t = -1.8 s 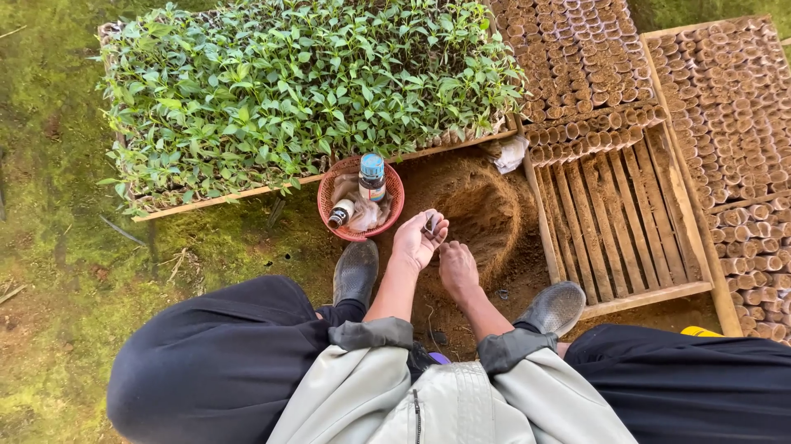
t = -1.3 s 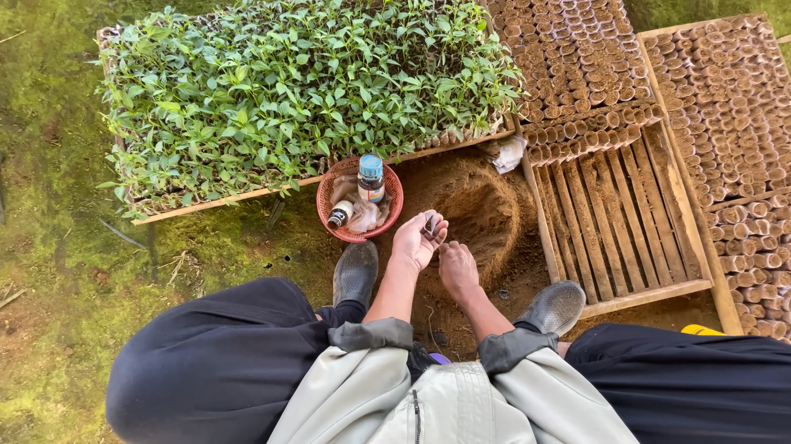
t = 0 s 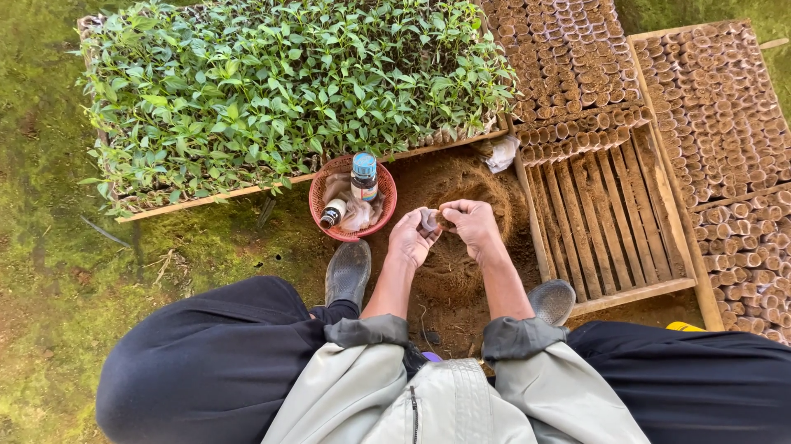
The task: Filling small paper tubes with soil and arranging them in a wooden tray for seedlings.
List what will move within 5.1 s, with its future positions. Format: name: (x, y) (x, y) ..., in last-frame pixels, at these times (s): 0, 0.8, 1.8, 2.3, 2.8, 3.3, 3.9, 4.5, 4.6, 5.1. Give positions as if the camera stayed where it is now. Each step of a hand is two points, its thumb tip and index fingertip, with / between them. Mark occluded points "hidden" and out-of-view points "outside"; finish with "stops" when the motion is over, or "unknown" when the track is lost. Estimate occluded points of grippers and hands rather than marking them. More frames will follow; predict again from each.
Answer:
right hand: (443, 211)/(440, 205) (447, 215)/(443, 207) (447, 227)/(440, 214) (442, 228)/(437, 227) (439, 233)/(446, 216) (426, 259)/(433, 252) (456, 209)/(455, 204) (440, 207)/(431, 199) (440, 208)/(428, 200) (439, 224)/(433, 219)

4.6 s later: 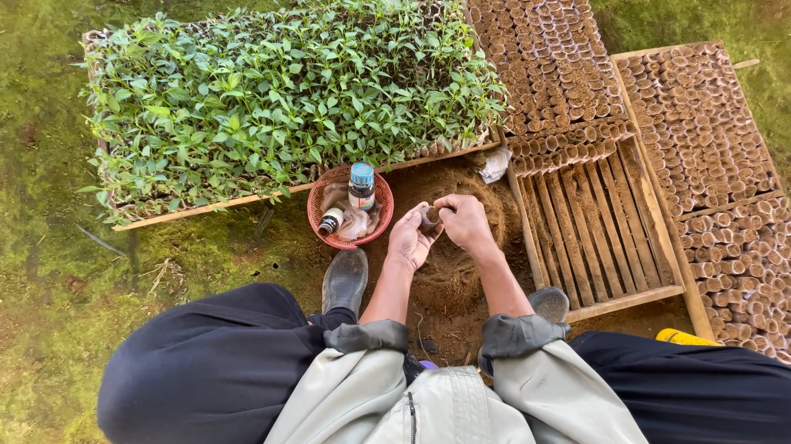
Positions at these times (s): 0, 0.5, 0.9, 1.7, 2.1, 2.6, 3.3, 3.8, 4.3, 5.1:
right hand: (441, 214)/(429, 206) (440, 229)/(434, 224) (433, 232)/(427, 221) (443, 240)/(450, 231) (431, 269)/(437, 266) (453, 225)/(454, 220) (440, 213)/(435, 205) (437, 226)/(428, 211) (430, 241)/(440, 221) (454, 227)/(455, 217)

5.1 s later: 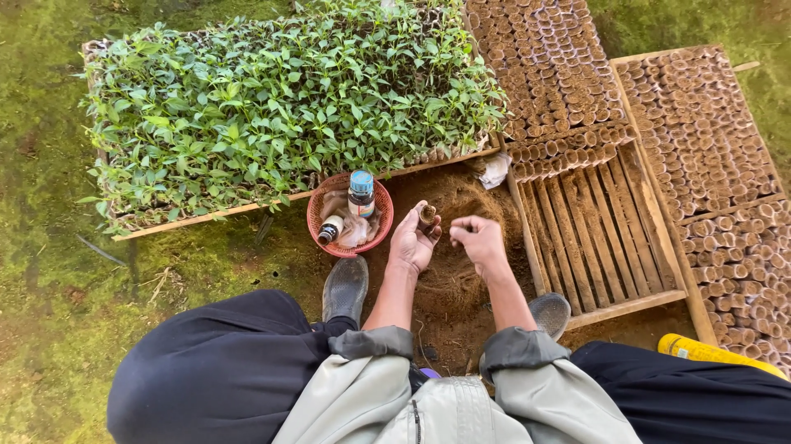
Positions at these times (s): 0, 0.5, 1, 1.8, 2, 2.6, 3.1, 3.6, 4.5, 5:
small soil-filled paper tube: (426, 218) (430, 217) (427, 221) (426, 226) (428, 225) (456, 221) (549, 184) (615, 133) stops
left hand: (412, 209)/(421, 201) (412, 208)/(423, 201) (413, 211)/(422, 205) (405, 210)/(426, 210) (405, 207)/(431, 208) (447, 195)/(458, 209) (547, 198)/(530, 191) (516, 209)/(515, 204) (494, 188)/(494, 186) (473, 188)/(473, 186)
right hand: (451, 232)/(453, 222) (440, 211)/(443, 203) (433, 214)/(443, 210) (438, 217)/(446, 210) (437, 219)/(442, 212) (471, 204)/(473, 199) (566, 176)/(563, 174) (628, 124)/(625, 122) (555, 151)/(554, 158) (492, 155)/(491, 157)

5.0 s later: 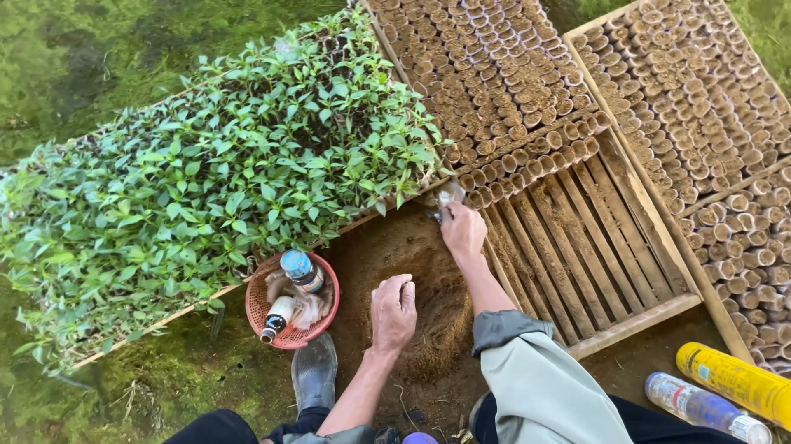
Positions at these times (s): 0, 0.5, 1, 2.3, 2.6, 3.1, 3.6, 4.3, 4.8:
small white paper tube: hidden hidden (445, 227) (405, 299) (405, 294) (402, 306) stops
left hand: (411, 283)/(413, 278) (387, 283)/(389, 277) (383, 288)/(386, 281) (409, 304)/(400, 276) (393, 286)/(392, 285) (389, 299)/(388, 296) (394, 309)/(397, 291) (416, 300)/(399, 285) (399, 302)/(402, 301)
right hand: (443, 210)/(444, 211) (451, 214)/(451, 213) (457, 217)/(452, 223) (423, 314)/(418, 320) (424, 316)/(418, 322) (409, 311)/(408, 309) (406, 306)/(406, 308) (409, 296)/(408, 304) (410, 299)/(409, 305)

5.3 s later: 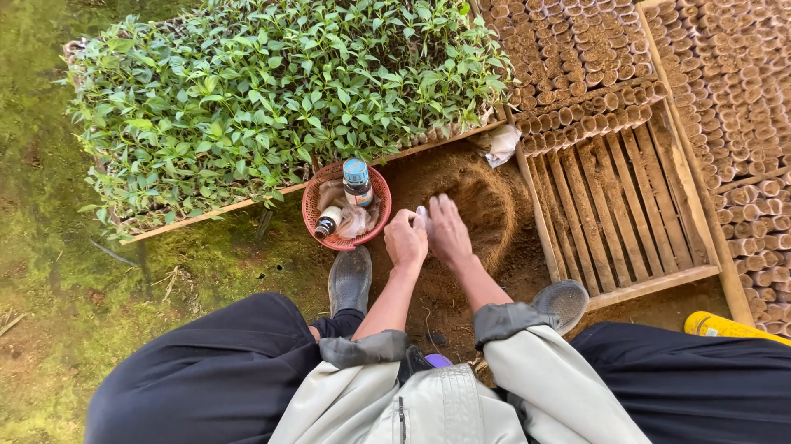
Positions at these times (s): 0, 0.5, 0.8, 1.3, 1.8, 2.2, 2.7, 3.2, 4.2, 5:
small white paper tube: (420, 217) (418, 219) (426, 225) (437, 229) stops
left hand: (419, 218)/(420, 222) (414, 220)/(416, 224) (423, 225)/(423, 231) (433, 230)/(435, 233) (435, 232)/(437, 236) (436, 231)/(439, 232) (440, 230)/(443, 232) (443, 230)/(448, 233) (435, 217)/(439, 212) (427, 215)/(432, 208)
right hand: (429, 217)/(431, 198) (431, 253)/(430, 246) (432, 222)/(438, 226) (438, 230)/(441, 231) (448, 223)/(445, 219) (445, 228)/(441, 219) (453, 233)/(444, 220) (456, 232)/(457, 222) (452, 227)/(456, 216) (459, 221)/(465, 219)

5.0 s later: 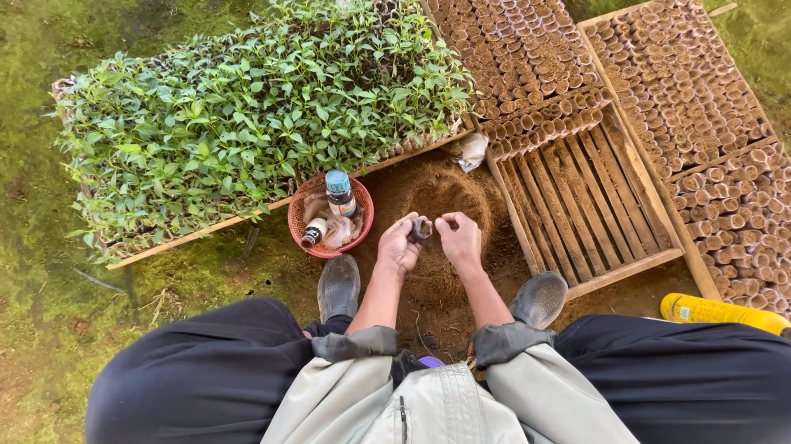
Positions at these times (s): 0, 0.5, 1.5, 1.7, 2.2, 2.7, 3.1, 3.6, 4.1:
right hand: (437, 221)/(442, 219) (421, 271)/(425, 262) (423, 222)/(418, 213) (420, 225)/(414, 215) (414, 226)/(414, 222) (417, 229)/(414, 226) (421, 225)/(422, 225) (415, 229)/(416, 218) (423, 242)/(437, 227)

